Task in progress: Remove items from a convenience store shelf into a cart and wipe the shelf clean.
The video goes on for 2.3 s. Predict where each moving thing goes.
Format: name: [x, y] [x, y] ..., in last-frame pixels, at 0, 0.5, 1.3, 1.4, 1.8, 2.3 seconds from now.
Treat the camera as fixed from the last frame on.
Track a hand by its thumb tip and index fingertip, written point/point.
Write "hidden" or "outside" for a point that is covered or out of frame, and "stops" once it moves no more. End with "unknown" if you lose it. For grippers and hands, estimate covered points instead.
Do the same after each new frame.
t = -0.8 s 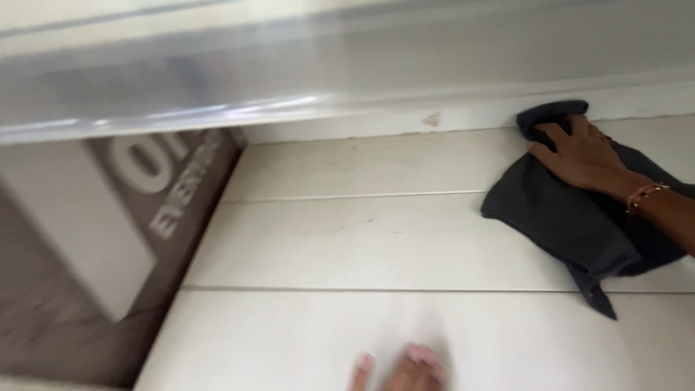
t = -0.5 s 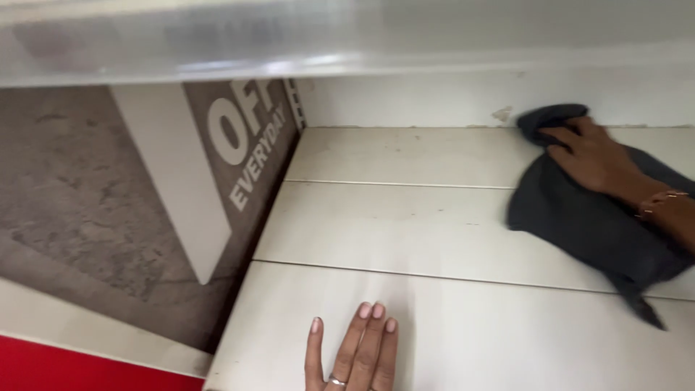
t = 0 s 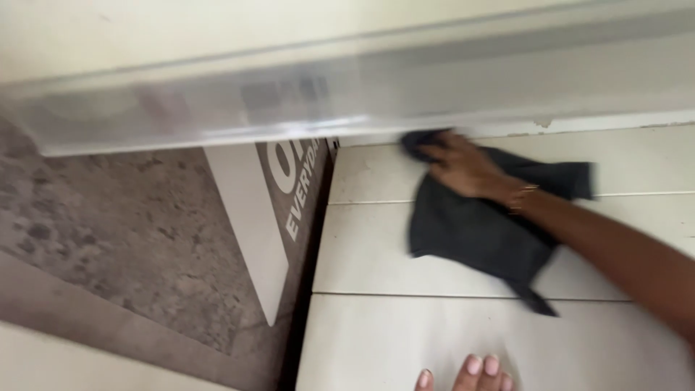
dark gray cleaning cloth: [489, 217] [367, 206] [585, 322] [601, 286] [401, 255] [533, 372]
left hand: [491, 337]/[479, 324] [448, 368]/[433, 360] outside/[342, 325] outside/[345, 329] [393, 390]/[347, 319] outside/[457, 370]
right hand: [433, 169]/[426, 149] [317, 171]/[303, 160] [481, 272]/[446, 247] [501, 226]/[474, 205] [336, 232]/[315, 216] outside/[422, 374]

